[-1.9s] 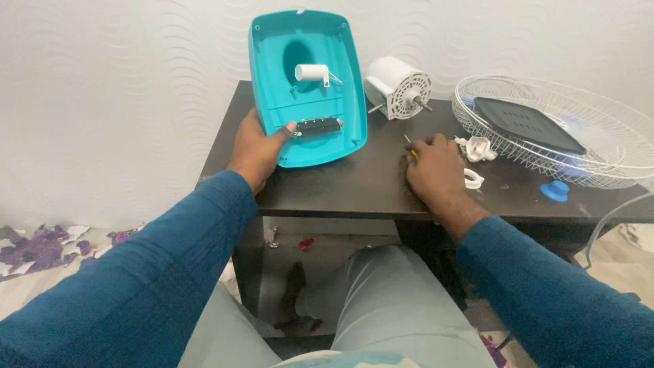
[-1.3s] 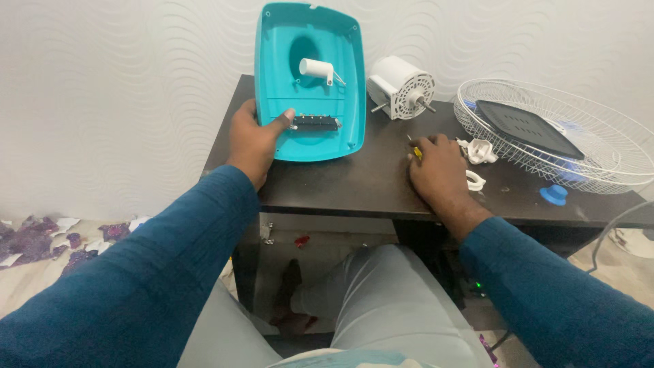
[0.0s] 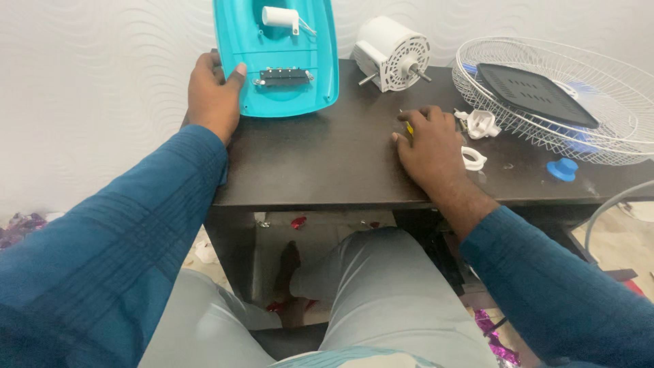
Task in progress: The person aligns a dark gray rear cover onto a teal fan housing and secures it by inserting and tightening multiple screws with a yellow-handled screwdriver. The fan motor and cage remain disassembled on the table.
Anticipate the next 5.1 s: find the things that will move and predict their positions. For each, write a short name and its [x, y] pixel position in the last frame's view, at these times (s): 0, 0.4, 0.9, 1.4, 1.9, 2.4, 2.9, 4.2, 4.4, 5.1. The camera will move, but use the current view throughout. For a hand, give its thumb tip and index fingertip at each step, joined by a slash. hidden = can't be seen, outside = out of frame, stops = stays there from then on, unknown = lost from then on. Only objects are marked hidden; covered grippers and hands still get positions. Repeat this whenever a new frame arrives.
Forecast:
left hand: [242, 67]/[227, 58] [228, 58]/[222, 50] [236, 56]/[215, 42] [232, 59]/[223, 47] [233, 57]/[222, 52] [241, 60]/[236, 66] [250, 56]/[246, 69] [245, 50]/[252, 69] [247, 51]/[254, 67] [250, 56]/[254, 65]
right hand: [396, 139]/[402, 118] [398, 137]/[402, 118] [399, 137]/[405, 118] [398, 138]/[409, 117] [399, 137]/[409, 118] [400, 137]/[407, 116] [401, 135]/[411, 116] [400, 135]/[412, 117] [401, 132]/[412, 113] [466, 123]/[474, 112]

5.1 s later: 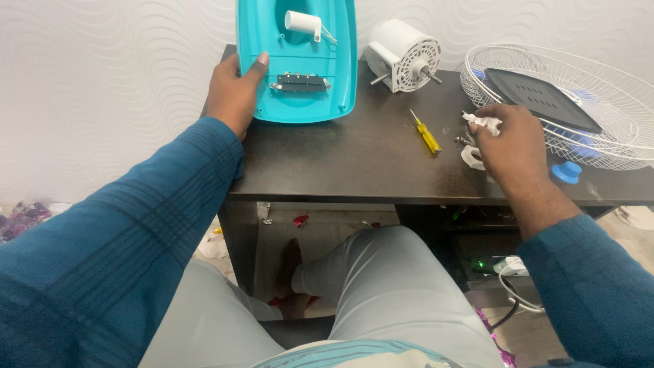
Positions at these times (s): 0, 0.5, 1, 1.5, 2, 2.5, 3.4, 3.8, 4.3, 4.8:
teal fan housing: [297, 51] [296, 48] [298, 48] [297, 49] [310, 55] [281, 59] [264, 52] [264, 43] [271, 45] [381, 19]
dark gray vented cover: [542, 99] [542, 99] [542, 99] [523, 80] [564, 32] [364, 47] [342, 39] [330, 51] [331, 50] [319, 64]
left hand: [263, 56]/[267, 65] [263, 56]/[265, 62] [265, 56]/[268, 63] [263, 51]/[268, 66] [271, 45]/[276, 74] [256, 44]/[249, 24] [244, 39]/[255, 29] [263, 50]/[267, 38] [263, 47]/[274, 36] [296, 71]/[288, 58]
right hand: [472, 127]/[480, 116] [470, 150]/[482, 139] [511, 120]/[539, 101] [538, 112]/[545, 104] [607, 56]/[623, 43] [402, 106]/[406, 96] [382, 111]/[382, 96] [374, 118]/[374, 103] [372, 118]/[385, 94] [374, 117]/[385, 101]

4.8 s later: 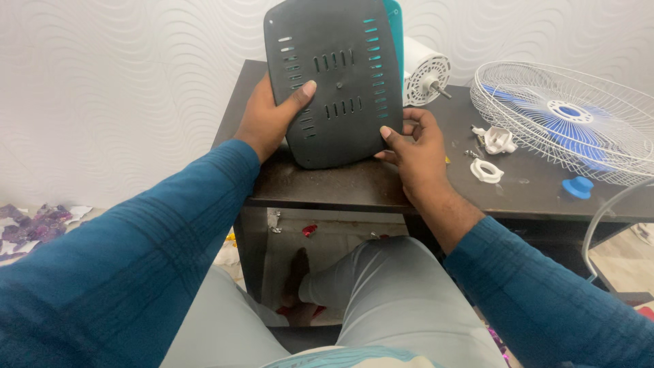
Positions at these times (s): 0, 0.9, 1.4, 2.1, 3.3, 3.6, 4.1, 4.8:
teal fan housing: [395, 36] [383, 41] [381, 33] [277, 34] [258, 47] [254, 46] [251, 34] [246, 38]
dark gray vented cover: [336, 84] [323, 85] [325, 86] [335, 85] [320, 80] [317, 78] [315, 76] [313, 73]
left hand: [311, 86]/[304, 72] [258, 58]/[285, 71] [268, 70]/[262, 27] [305, 90]/[265, 39] [282, 76]/[251, 40] [274, 72]/[247, 42] [250, 62]/[245, 38] [242, 77]/[243, 44]
right hand: [386, 129]/[397, 114] [364, 121]/[368, 108] [368, 116]/[371, 111] [369, 112]/[383, 106] [333, 161]/[390, 76] [332, 162]/[390, 79] [332, 160]/[388, 79] [331, 157]/[385, 80]

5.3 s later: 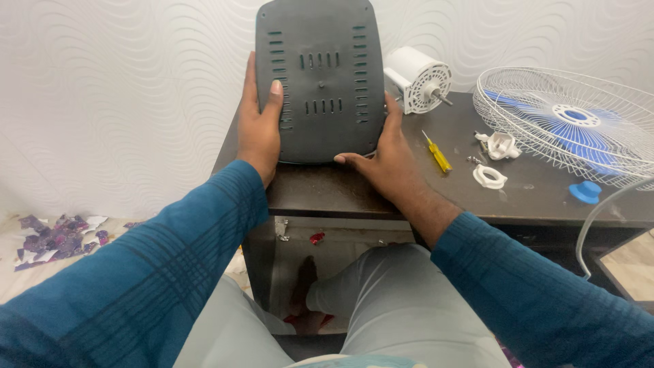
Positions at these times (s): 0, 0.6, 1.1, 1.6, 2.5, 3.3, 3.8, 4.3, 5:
dark gray vented cover: [321, 83] [326, 84] [326, 87] [327, 86] [337, 99] [340, 103] stops
left hand: [278, 83]/[253, 52] [280, 83]/[287, 76] [288, 91]/[287, 80] [290, 90]/[297, 95] [308, 52]/[302, 57] [313, 41]/[312, 53] [340, 67]/[315, 52] [334, 72]/[302, 48] [334, 84]/[299, 53]
right hand: [337, 160]/[388, 90] [373, 124]/[363, 121] [375, 121]/[369, 125] [376, 123]/[362, 127] [381, 117]/[373, 106] [387, 34]/[368, 47] [396, 24]/[371, 42] [362, 87]/[368, 70] [359, 87]/[371, 75]

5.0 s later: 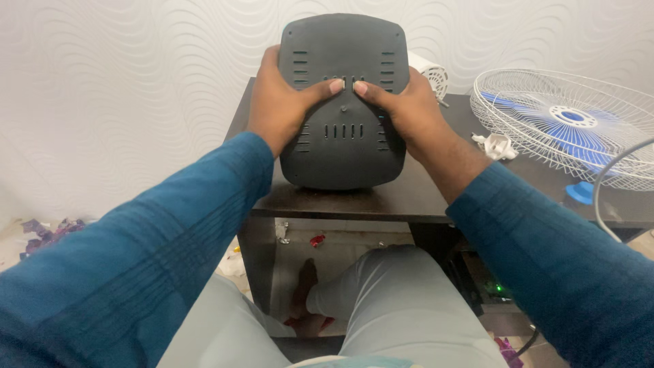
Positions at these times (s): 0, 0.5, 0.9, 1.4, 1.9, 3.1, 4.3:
teal fan housing: hidden hidden hidden hidden hidden [277, 62] [286, 72]
dark gray vented cover: [343, 106] [347, 100] [345, 95] [344, 95] [343, 89] [342, 88] [347, 89]
left hand: [337, 86]/[302, 56] [332, 132]/[319, 116] [326, 133]/[319, 120] [315, 137]/[317, 123] [323, 108]/[305, 106] [329, 109]/[311, 97] [327, 113]/[315, 97]
right hand: [361, 90]/[373, 78] [370, 148]/[367, 131] [370, 140]/[370, 130] [381, 153]/[372, 137] [384, 142]/[380, 123] [474, 156]/[467, 153] [403, 142]/[403, 138]

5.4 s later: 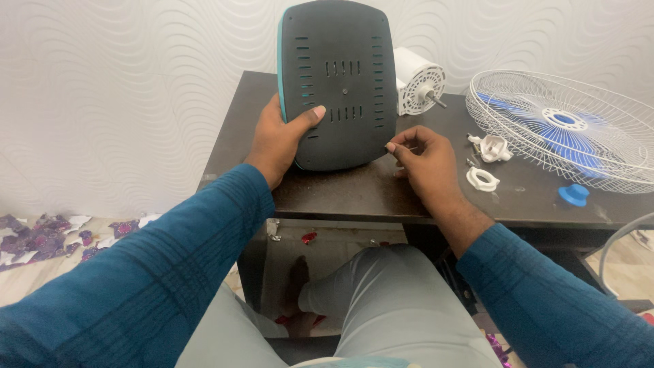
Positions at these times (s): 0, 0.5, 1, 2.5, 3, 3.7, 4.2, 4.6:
dark gray vented cover: [341, 89] [344, 90] [340, 88] [333, 80] [343, 71] [346, 66] [341, 76] [345, 77]
yellow-handled screwdriver: [432, 151] [432, 151] [432, 151] [432, 151] [432, 151] [432, 151] [432, 151] [411, 142]
small metal screw: [386, 147] [385, 152] [385, 147] [368, 148] [359, 147] [335, 137] [329, 142] [330, 144]
left hand: [319, 111]/[312, 97] [322, 111]/[314, 99] [317, 110]/[308, 100] [299, 92]/[283, 84] [319, 99]/[303, 87] [333, 114]/[316, 93] [325, 121]/[305, 97] [328, 122]/[309, 99]
right hand: [389, 145]/[392, 146] [386, 147]/[393, 150] [303, 331]/[303, 325] [389, 121]/[393, 116] [368, 119]/[363, 134] [362, 126]/[357, 136] [411, 146]/[429, 127] [411, 147]/[427, 142]

